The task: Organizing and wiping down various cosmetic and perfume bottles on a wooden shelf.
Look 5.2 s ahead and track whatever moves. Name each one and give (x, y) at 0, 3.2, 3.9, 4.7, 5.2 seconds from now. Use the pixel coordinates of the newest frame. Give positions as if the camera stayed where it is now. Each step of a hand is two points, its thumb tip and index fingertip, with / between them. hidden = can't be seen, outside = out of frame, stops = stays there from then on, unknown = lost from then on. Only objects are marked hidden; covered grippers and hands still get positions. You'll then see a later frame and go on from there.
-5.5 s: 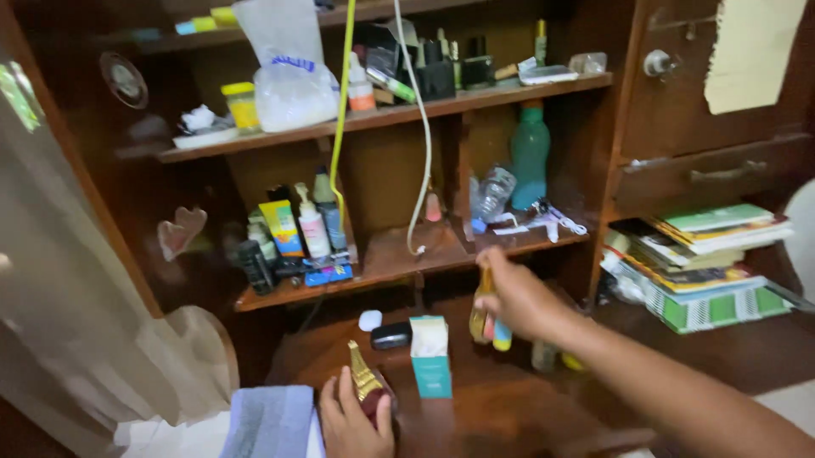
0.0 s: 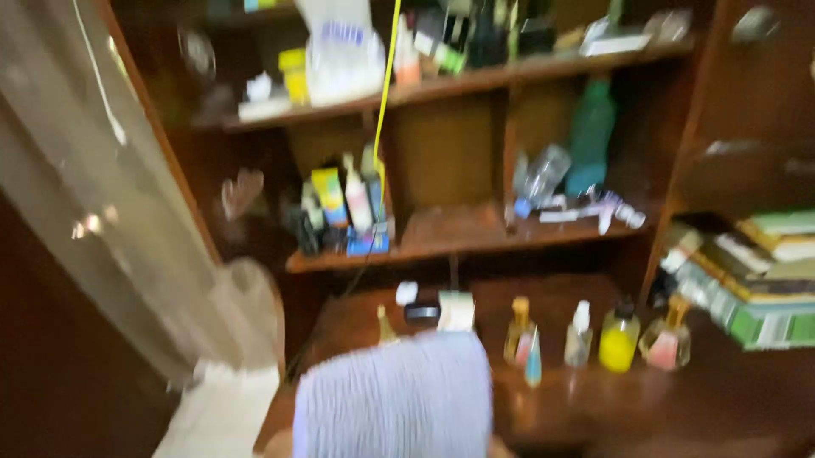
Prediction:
lavender and white cloth: (392, 398) (444, 215) (457, 233) (440, 237) (444, 252)
right hand: (475, 406)/(467, 396) (521, 295)/(522, 269) (415, 235)/(419, 208) (425, 232)/(435, 230) (412, 245)/(421, 241)

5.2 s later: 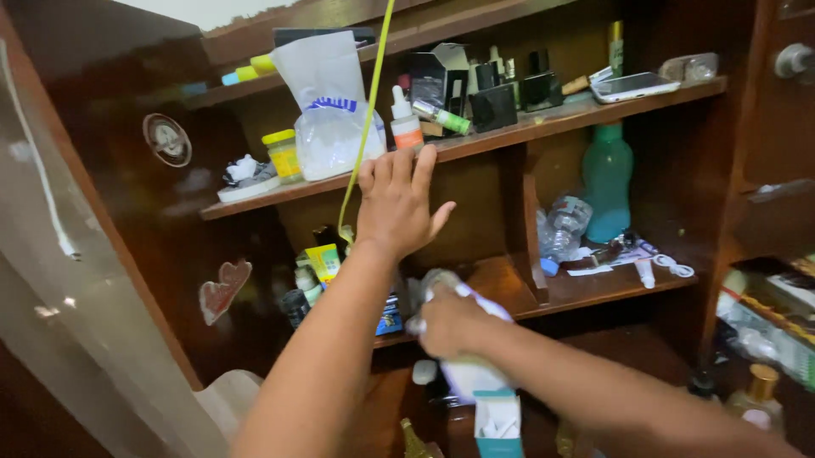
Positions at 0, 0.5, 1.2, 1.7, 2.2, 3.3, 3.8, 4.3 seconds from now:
lavender and white cloth: (469, 341) (501, 303) (465, 323) (441, 327) (448, 324) (472, 290) (470, 251) (501, 200)
left hand: (449, 206)/(428, 145) (446, 207)/(430, 148) (453, 209)/(423, 150) (460, 207)/(421, 155) (461, 204)/(421, 152) (457, 209)/(421, 154) (486, 267)/(480, 258) (523, 174)/(508, 184)
right hand: (431, 337)/(438, 328) (477, 298)/(479, 280) (430, 307)/(433, 301) (382, 285)/(386, 263) (403, 307)/(409, 272) (504, 273)/(505, 255) (510, 246)/(516, 221) (534, 240)/(535, 181)

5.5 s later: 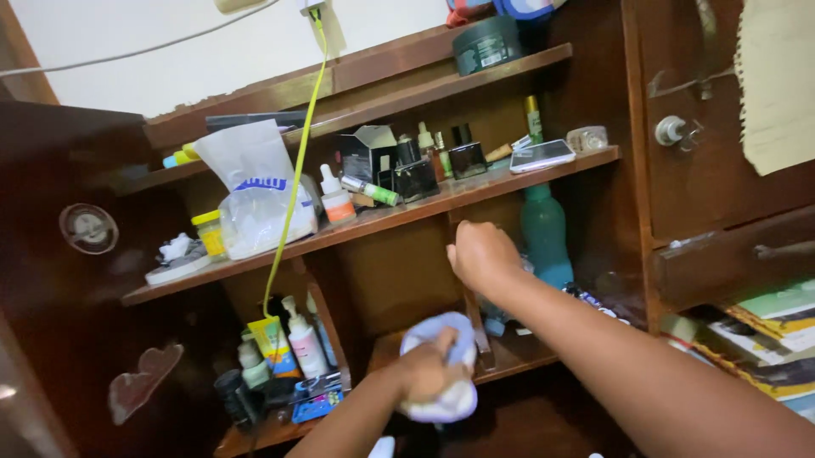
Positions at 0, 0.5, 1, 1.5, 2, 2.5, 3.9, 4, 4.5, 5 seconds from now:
lavender and white cloth: (439, 363) (424, 332) (442, 365) (405, 359) (368, 278) (423, 352) (439, 338) (420, 328) (403, 339) (455, 352)
left hand: (463, 373)/(456, 342) (442, 320)/(426, 315) (467, 356)/(452, 340) (413, 365)/(406, 360) (385, 314)/(377, 312) (447, 370)/(442, 365) (461, 331)/(448, 328) (447, 326)/(432, 322) (415, 324)/(392, 331) (475, 337)/(456, 333)

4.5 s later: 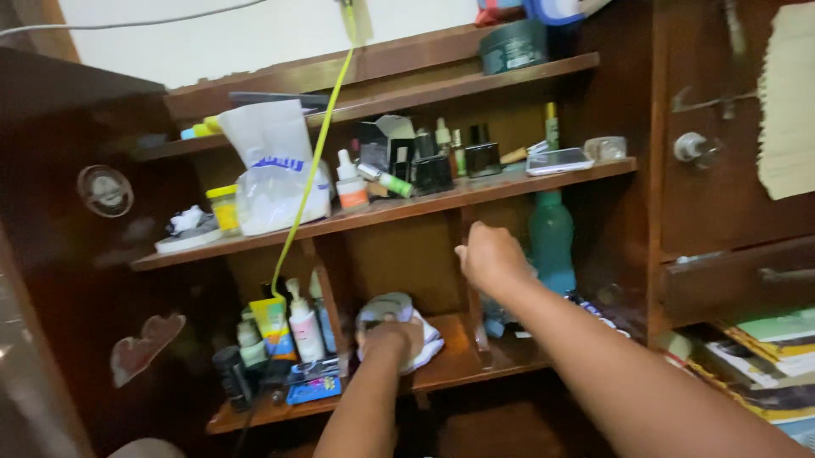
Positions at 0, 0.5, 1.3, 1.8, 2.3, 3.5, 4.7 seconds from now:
lavender and white cloth: (400, 328) (452, 347) (365, 325) hidden hidden outside outside
slim gold-capped perfume bottle: outside outside outside outside (481, 450) (407, 442) outside
left hand: (413, 315)/(389, 319) (474, 334)/(454, 327) (384, 378)/(364, 354) unknown
right hand: (457, 247)/(478, 244) (465, 237)/(484, 235) (478, 358)/(480, 327) outside/(529, 454) (491, 445)/(492, 406) outside/(403, 447) outside

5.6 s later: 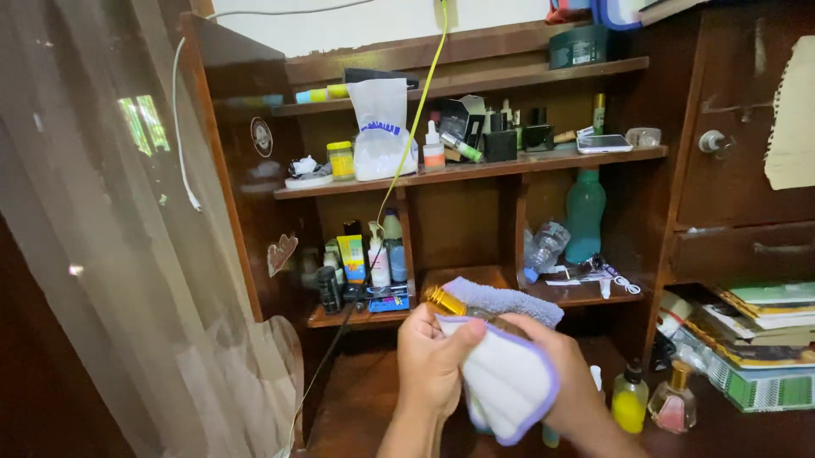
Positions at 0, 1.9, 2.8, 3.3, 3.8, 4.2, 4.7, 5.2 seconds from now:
lavender and white cloth: (499, 363) hidden hidden (379, 441) (404, 399) (496, 371) (540, 371) (540, 404)
slim gold-capped perfume bottle: (466, 310) (460, 266) (422, 249) (434, 244) stops
Eiffel Tower perfume bottle: (414, 398) (414, 398) (414, 398) (422, 388) (456, 370) (452, 297) (470, 300) (487, 321)
right hand: (491, 369)/(486, 343) (458, 275)/(469, 261) (427, 264)/(446, 257) (426, 424)/(431, 372) (447, 407)/(466, 367) (488, 395)/(514, 336) (540, 373)/(537, 336) (540, 378)/(536, 350)

